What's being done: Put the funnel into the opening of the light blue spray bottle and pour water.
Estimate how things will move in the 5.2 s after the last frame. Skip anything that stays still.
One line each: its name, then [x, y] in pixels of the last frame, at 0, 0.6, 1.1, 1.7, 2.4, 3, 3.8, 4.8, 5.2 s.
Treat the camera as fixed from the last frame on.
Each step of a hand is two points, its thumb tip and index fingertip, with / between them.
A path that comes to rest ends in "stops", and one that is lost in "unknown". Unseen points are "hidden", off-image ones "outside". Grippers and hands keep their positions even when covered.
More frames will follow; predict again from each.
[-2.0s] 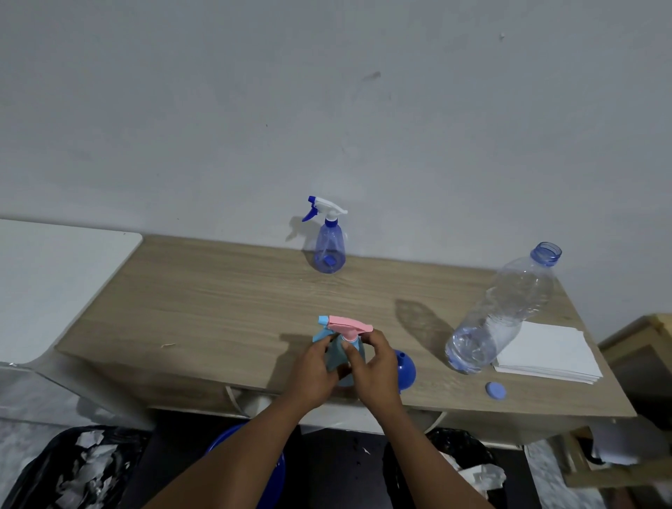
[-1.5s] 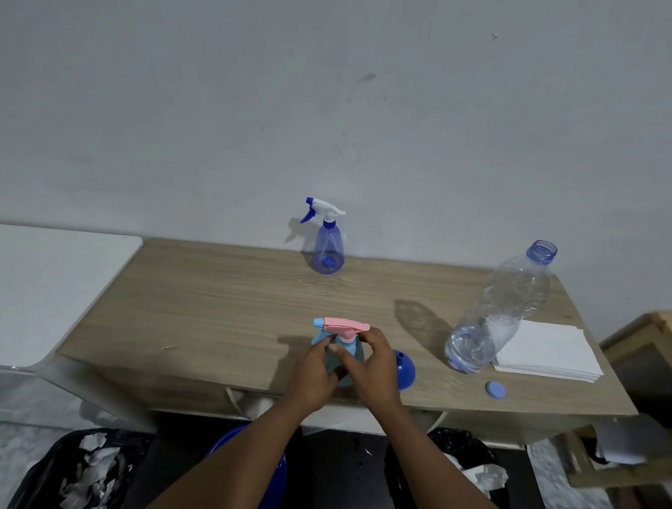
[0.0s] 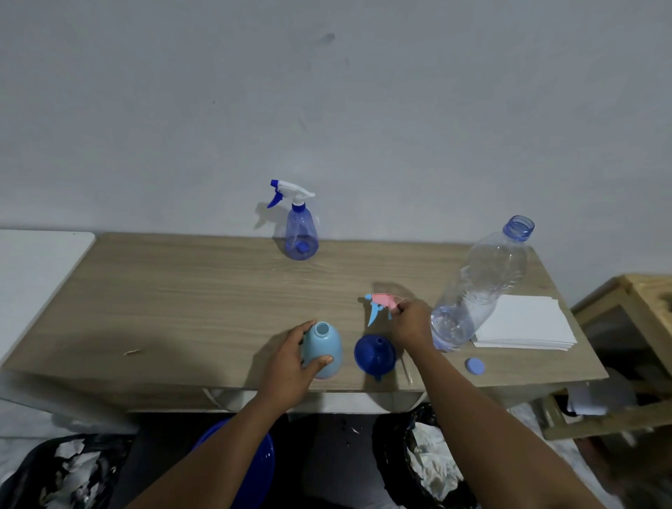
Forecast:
light blue spray bottle body: [322, 351] [322, 350] [323, 351] [323, 350] [323, 356] [341, 353] [359, 359] stops
blue funnel: [375, 355] [371, 355] [372, 355] [362, 325] [322, 321] [344, 314] stops
clear plastic water bottle: [482, 285] [482, 285] [482, 285] [482, 285] [482, 285] [479, 286] [444, 334] [478, 354] [477, 346]
left hand: [329, 357]/[316, 324] [329, 356]/[315, 323] [329, 357]/[316, 324] [329, 357]/[317, 324] [325, 359]/[320, 335] [349, 355]/[332, 335] [367, 334]/[328, 306] stops
right hand: [396, 314]/[391, 321] [377, 342]/[384, 325] [363, 369]/[381, 342] [349, 345]/[373, 308] [306, 351]/[322, 285] [455, 285]/[516, 256] [425, 314]/[433, 252] [424, 342]/[401, 283] [424, 339]/[400, 282]

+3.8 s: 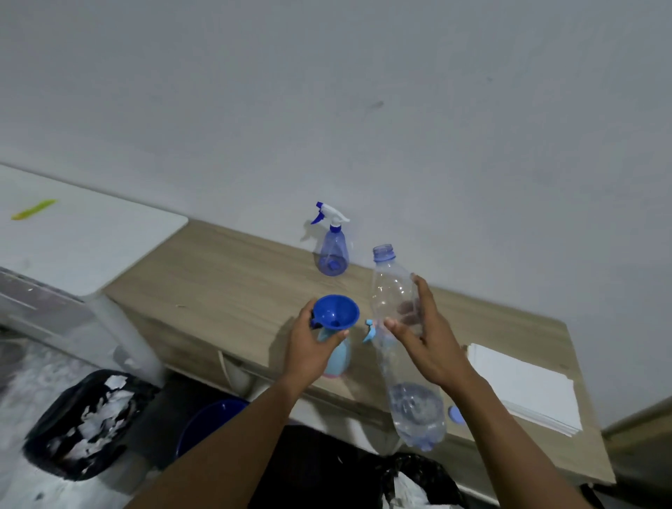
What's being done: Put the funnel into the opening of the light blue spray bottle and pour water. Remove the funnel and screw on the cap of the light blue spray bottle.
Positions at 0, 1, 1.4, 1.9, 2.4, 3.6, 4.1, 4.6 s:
light blue spray bottle body: [335, 354] [336, 353] [336, 352] [336, 352] [337, 353] [335, 350] [333, 353] [315, 333]
blue funnel: [335, 313] [335, 313] [335, 313] [335, 313] [335, 313] [335, 313] [334, 314] [361, 303]
clear plastic water bottle: [404, 346] [436, 377] [438, 371] [440, 373] [443, 354] [453, 322] stops
left hand: [348, 335]/[323, 302] [349, 333]/[324, 301] [349, 333]/[325, 302] [349, 333]/[325, 304] [349, 335]/[323, 304] [345, 344]/[335, 324] [331, 346]/[330, 324] [323, 331]/[314, 311]
right hand: [386, 319]/[411, 274] [383, 345]/[384, 297] [385, 345]/[384, 297] [387, 347]/[386, 299] [415, 323]/[434, 279] [337, 346]/[366, 299] [325, 334]/[349, 285] [347, 319]/[378, 298]

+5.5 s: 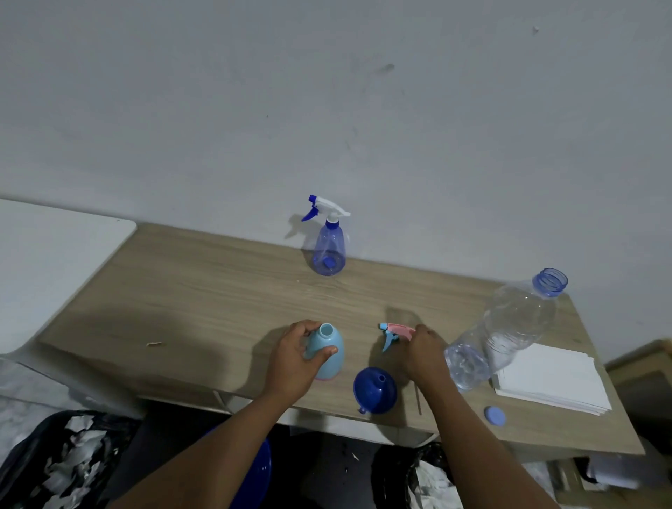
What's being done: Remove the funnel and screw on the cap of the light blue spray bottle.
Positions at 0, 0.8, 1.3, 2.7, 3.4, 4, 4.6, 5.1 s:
light blue spray bottle body: [327, 352] [334, 351] [330, 354] [330, 351] [331, 350] [332, 349] [333, 353] [390, 401]
pink and blue spray head: [398, 332] [364, 268] [333, 324] [343, 317] [342, 317] [343, 316] [364, 308] [397, 318]
left hand: [334, 348]/[322, 326] [342, 349]/[330, 325] [330, 354]/[331, 336] [338, 354]/[328, 326] [333, 358]/[328, 328] [340, 355]/[329, 325] [312, 397]/[287, 352] [315, 398]/[287, 353]
right hand: [406, 342]/[409, 338] [357, 284]/[362, 266] [332, 338]/[335, 325] [327, 334]/[339, 324] [328, 334]/[335, 324] [325, 329]/[335, 322] [346, 305]/[350, 297] [387, 303]/[374, 330]

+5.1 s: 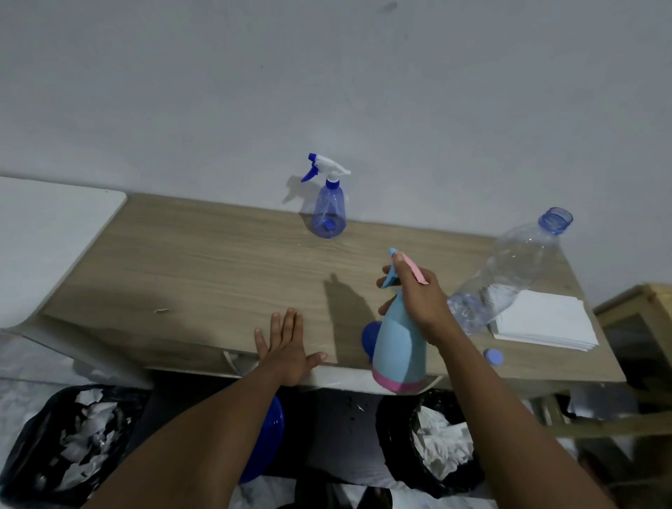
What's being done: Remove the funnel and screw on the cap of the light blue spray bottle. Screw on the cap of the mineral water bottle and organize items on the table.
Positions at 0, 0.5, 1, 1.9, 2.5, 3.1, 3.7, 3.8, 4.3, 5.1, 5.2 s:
light blue spray bottle body: [400, 348] [427, 404] [426, 394] [371, 219] stops
pink and blue spray head: [407, 268] [416, 320] [438, 311] [377, 180] [370, 180] stops
clear plastic water bottle: [507, 273] [507, 273] [507, 273] [507, 273] [507, 273] [507, 273] [507, 273] [512, 282] [511, 289] [519, 288] [520, 288]
blue bottle cap: [494, 357] [494, 357] [494, 357] hidden hidden [500, 356] [526, 327] [562, 285] [563, 221] [553, 220] [551, 219]
left hand: [327, 352]/[296, 313] [327, 354]/[297, 314] [329, 351]/[297, 311] [347, 345]/[310, 290] [346, 344]/[309, 289] [345, 341]/[320, 302] [550, 290]/[508, 227] [576, 282]/[522, 216] [561, 264]/[529, 224] [558, 263]/[518, 222] [555, 262]/[516, 222]
right hand: [397, 253]/[385, 282] [404, 302]/[390, 326] [431, 301]/[431, 313] [380, 186]/[380, 187] [372, 194]/[397, 171] [468, 357]/[469, 349] [522, 326]/[524, 314] [559, 285]/[560, 273] [572, 219]/[546, 207] [540, 219]/[550, 209] [544, 220]/[543, 207]

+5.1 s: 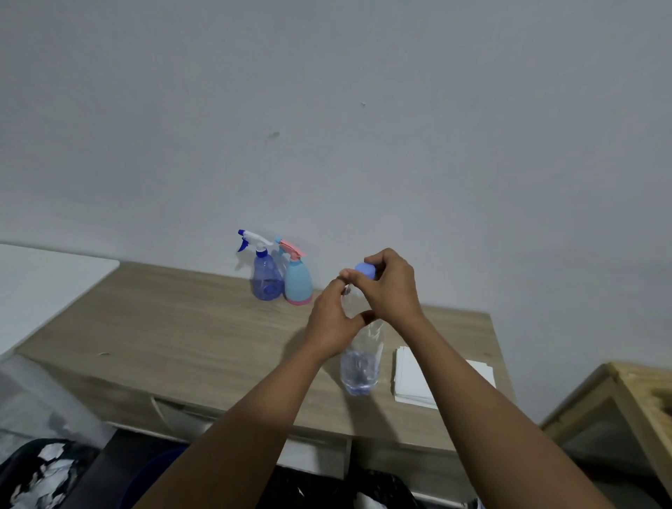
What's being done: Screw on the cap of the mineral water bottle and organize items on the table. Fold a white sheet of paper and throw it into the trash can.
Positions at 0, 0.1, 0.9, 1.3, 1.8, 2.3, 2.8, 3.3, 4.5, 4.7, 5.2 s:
blue funnel: hidden hidden hidden [284, 388] [288, 367] [327, 299] stops
clear plastic water bottle: [362, 334] [361, 333] [359, 327] [364, 326] [365, 320] [362, 262] [357, 251] stops
blue bottle cap: [364, 272] [364, 272] [364, 271] [373, 276] [380, 273] [370, 219] [361, 207] [354, 204] stops
white sheet of paper: [441, 378] [441, 378] [441, 378] [441, 378] [441, 378] [441, 378] [441, 378] [441, 378] [438, 371] [441, 372] [445, 358]
left hand: [379, 309]/[354, 276] [377, 309]/[352, 276] [365, 336]/[331, 279] [301, 396]/[276, 370] [290, 374]/[279, 349] [326, 301]/[319, 285] [326, 302]/[322, 284] [335, 316]/[328, 302] [411, 359]/[410, 358] [412, 359]/[413, 356] [400, 340]/[406, 332]
right hand: [344, 270]/[364, 263] [346, 270]/[359, 262] [351, 310]/[380, 280] [340, 383]/[372, 355] [337, 359]/[367, 343] [341, 301]/[362, 287] [340, 292]/[367, 277] [370, 308]/[396, 290] [460, 375]/[459, 351] [472, 372]/[465, 360] [481, 351]/[492, 347]

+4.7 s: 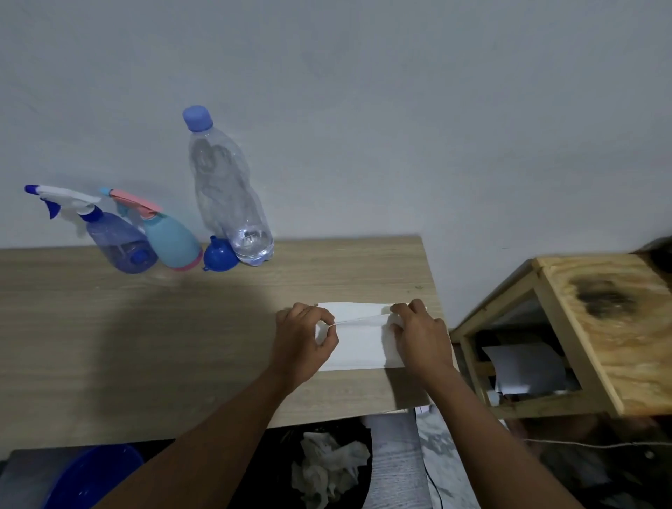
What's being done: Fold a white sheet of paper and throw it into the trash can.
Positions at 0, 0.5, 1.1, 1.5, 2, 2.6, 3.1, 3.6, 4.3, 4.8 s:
white sheet of paper: [366, 334] [369, 321] [189, 355] [72, 332] [51, 311] [73, 308] [89, 312] [172, 307] [258, 327] [256, 375]
left hand: [330, 328]/[331, 324] [313, 309]/[318, 297] [130, 369]/[135, 340] [6, 352]/[16, 320] [7, 316]/[0, 293] [44, 320]/[54, 297] [66, 324]/[71, 300] [160, 318]/[148, 291] [243, 338]/[239, 306] [241, 392]/[236, 353]
right hand: [402, 323]/[395, 308] [411, 303]/[423, 296] [232, 365]/[228, 333] [111, 351]/[116, 314] [86, 304]/[105, 277] [69, 319]/[86, 290] [86, 317]/[103, 289] [174, 312]/[183, 284] [257, 338]/[272, 308] [254, 390]/[272, 354]

